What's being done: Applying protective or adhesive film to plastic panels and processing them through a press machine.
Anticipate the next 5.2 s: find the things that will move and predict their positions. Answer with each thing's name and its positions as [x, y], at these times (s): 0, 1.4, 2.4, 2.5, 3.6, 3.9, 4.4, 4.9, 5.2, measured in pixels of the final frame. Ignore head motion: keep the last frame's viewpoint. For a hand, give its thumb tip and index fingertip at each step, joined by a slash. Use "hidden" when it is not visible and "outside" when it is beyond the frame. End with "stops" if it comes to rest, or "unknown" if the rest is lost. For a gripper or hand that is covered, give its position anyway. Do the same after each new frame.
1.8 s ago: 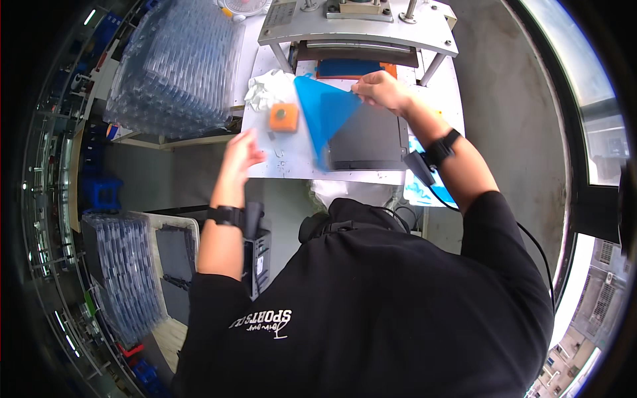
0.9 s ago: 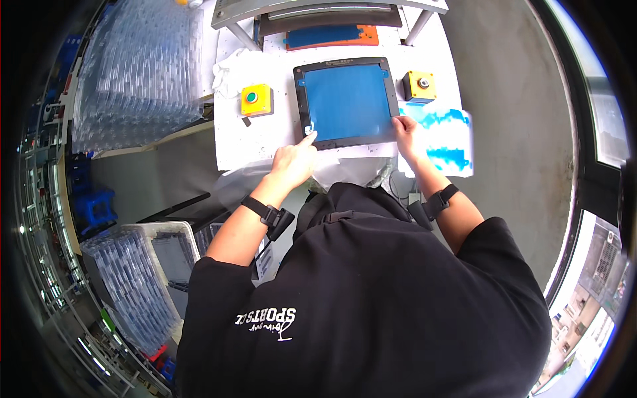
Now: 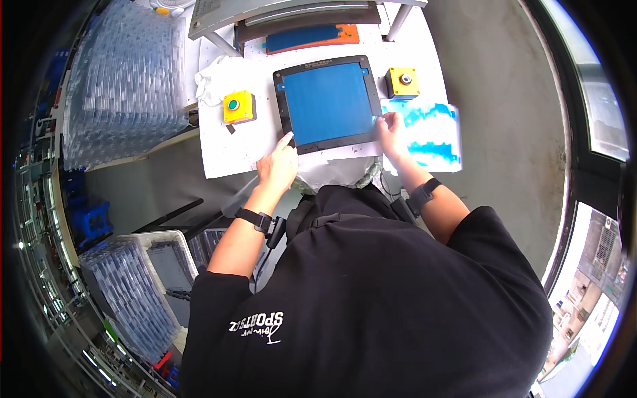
dark gray plastic panel: [171, 267] [171, 267] [171, 267] [171, 267] [171, 267] [171, 267] [168, 268] [126, 277] [146, 164]
left hand: [296, 152]/[288, 159] [278, 210]/[278, 216] [117, 100]/[98, 97] [116, 98]/[96, 96] [191, 255]/[181, 255] [183, 243]/[171, 250] [164, 235]/[165, 244] [125, 254]/[131, 256] [204, 162]/[201, 166]
right hand: [375, 117]/[385, 116] [360, 116]/[356, 114] [304, 145]/[307, 143] [303, 145]/[306, 142] [288, 158]/[290, 152] [300, 154]/[302, 150] [289, 154]/[289, 152] [284, 150]/[283, 148] [209, 144]/[200, 132]

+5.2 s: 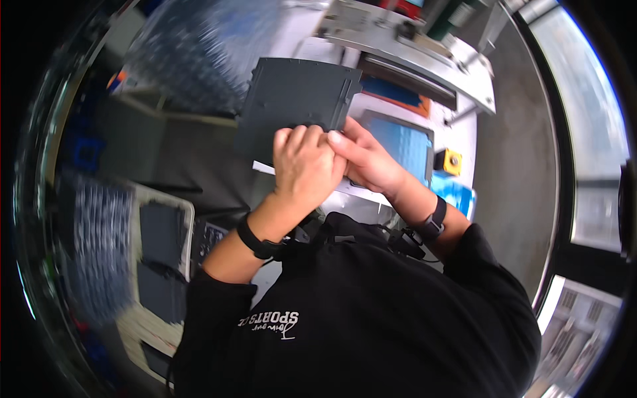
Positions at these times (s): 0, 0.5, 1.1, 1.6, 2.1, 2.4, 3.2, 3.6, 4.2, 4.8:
blue film sheet: [400, 146] [400, 146] hidden hidden hidden hidden [422, 144] [404, 170] [426, 141] [441, 120]
dark gray plastic panel: [297, 107] [387, 174] [395, 155] [390, 155] [390, 157] [388, 155] [424, 144] [403, 170] [486, 194] [443, 120]
dark ribbed plastic panel: [390, 92] [390, 92] [390, 92] [390, 92] [390, 92] [390, 92] [390, 92] [390, 92] [385, 98] [345, 103]
blue film sheet: [390, 92] [390, 92] [390, 92] [390, 92] [390, 92] [390, 92] [390, 92] [390, 92] [385, 98] [345, 103]
left hand: [325, 146]/[319, 148] [347, 167]/[343, 164] [361, 158]/[357, 155] [358, 158]/[354, 154] [362, 157]/[357, 146] [376, 152]/[375, 132] [386, 126]/[375, 116] [383, 140]/[386, 145] [362, 90]/[360, 93] [311, 113]/[311, 110]
right hand: [344, 135]/[325, 119] [415, 192]/[417, 180] [421, 175]/[424, 172] [415, 175]/[421, 169] [408, 176]/[421, 166] [382, 154]/[390, 135] [431, 167]/[430, 158] [436, 209]/[438, 172] [506, 219]/[505, 213] [435, 143]/[429, 125]

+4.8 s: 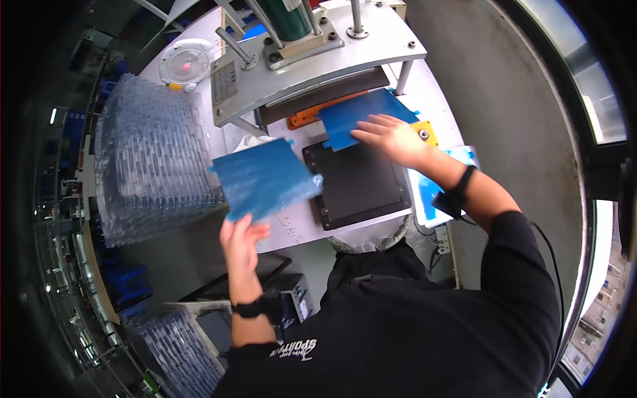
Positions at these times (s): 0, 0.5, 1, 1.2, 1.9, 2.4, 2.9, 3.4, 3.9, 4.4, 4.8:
blue film sheet: [364, 115] [349, 100] [303, 114] [308, 113] hidden hidden hidden hidden hidden hidden hidden
dark gray plastic panel: [364, 115] [349, 100] [303, 114] [308, 113] hidden hidden hidden hidden hidden hidden hidden
dark ribbed plastic panel: [265, 179] [233, 274] [220, 281] [214, 281] [245, 265] [339, 318] [334, 386] outside outside outside outside
blue film sheet: [265, 179] [233, 274] [220, 281] [214, 281] [245, 265] [339, 318] [334, 386] outside outside outside outside
left hand: [244, 214]/[245, 207] [211, 314]/[213, 311] [202, 319]/[207, 313] [199, 321]/[205, 316] [244, 301]/[242, 293] [315, 374]/[305, 362] [305, 392]/[304, 395] outside outside outside outside
right hand: [379, 140]/[357, 128] [318, 109]/[305, 102] [328, 114]/[311, 105] [321, 124]/[316, 110] [392, 142]/[401, 117] [302, 304]/[307, 288] [307, 392]/[298, 386] outside outside outside outside

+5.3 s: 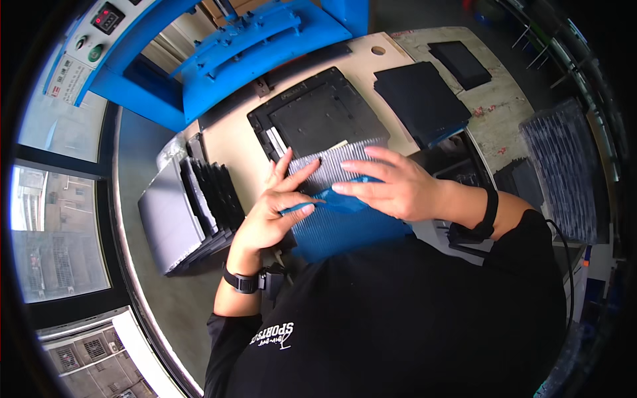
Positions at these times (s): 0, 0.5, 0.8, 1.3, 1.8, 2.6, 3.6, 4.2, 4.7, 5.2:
dark ribbed plastic panel: [345, 199] [326, 120] [305, 203] [302, 221] [276, 201] [295, 169] [324, 132] stops
blue film sheet: [346, 221] [334, 109] [335, 169] [331, 197] [446, 180] hidden hidden hidden hidden hidden
large dark plastic cover: [169, 216] [169, 216] [169, 216] [169, 216] [169, 216] [169, 216] [166, 221] [261, 67] [407, 38] [461, 64]
large dark plastic cover: hidden hidden hidden hidden hidden hidden [259, 63] [259, 63] [259, 63] [252, 80]
left hand: [314, 212]/[321, 205] [293, 137]/[269, 101] [275, 122]/[302, 109] [271, 144]/[313, 131] [271, 155]/[306, 144] [276, 110]/[307, 106] [186, 223]/[179, 223] [261, 118]/[250, 97] [247, 86]/[245, 89] [236, 78]/[234, 76]
right hand: [370, 193]/[360, 189] [333, 95]/[326, 88] [321, 167]/[310, 170] [326, 190]/[323, 194] [463, 190]/[460, 189] [383, 192]/[380, 194] [357, 107]/[357, 105] [269, 87]/[258, 87] [445, 61]/[441, 54] [501, 109]/[502, 102]

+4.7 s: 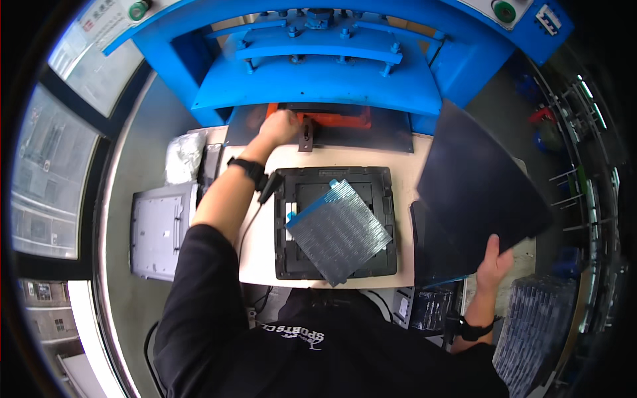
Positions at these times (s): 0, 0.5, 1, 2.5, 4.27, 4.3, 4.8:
large dark plastic cover: [478, 194] [504, 250] [403, 156] [325, 108] hidden hidden hidden
large dark plastic cover: [323, 108] [305, 131] [281, 163] [122, 295] [372, 228] [383, 251] [368, 261]
left hand: [295, 124]/[292, 122] [290, 98]/[289, 92] [235, 155]/[227, 161] [117, 329]/[127, 335] [251, 234]/[274, 197] [252, 259]/[276, 198] [302, 254]/[302, 237]
right hand: [492, 238]/[494, 225] [503, 307]/[509, 299] [440, 183]/[418, 160] [284, 136]/[283, 109] [432, 253]/[440, 243] [431, 255]/[441, 245] [420, 251]/[431, 242]

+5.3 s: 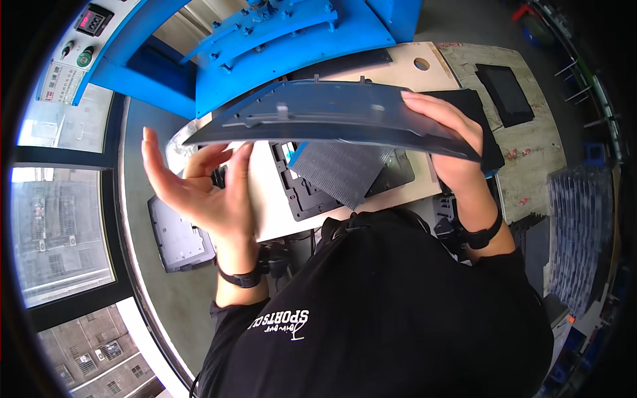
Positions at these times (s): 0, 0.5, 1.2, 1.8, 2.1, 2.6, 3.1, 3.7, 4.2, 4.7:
dark ribbed plastic panel: [341, 169] [341, 169] [341, 169] [341, 169] [341, 169] [341, 169] [341, 169] [341, 169] [341, 169] [337, 155]
large dark plastic cover: [333, 114] [339, 131] [319, 121] [325, 132] [307, 122] [345, 115] [417, 103] [532, 122] [508, 93] [507, 89]
left hand: [257, 144]/[184, 119] [258, 151]/[252, 138] [236, 151]/[187, 128] [245, 152]/[240, 137] [257, 151]/[246, 131] [257, 136]/[195, 101] [273, 114]/[268, 86] [263, 111]/[268, 114] [250, 195]/[247, 192] [324, 175]/[296, 158]
right hand: [417, 126]/[411, 102] [417, 125]/[412, 104] [422, 116]/[416, 97] [417, 119]/[408, 103] [428, 122]/[450, 75] [437, 130]/[432, 108] [481, 136]/[476, 127] [532, 145]/[527, 139] [503, 103]/[496, 94] [377, 174]/[364, 142]

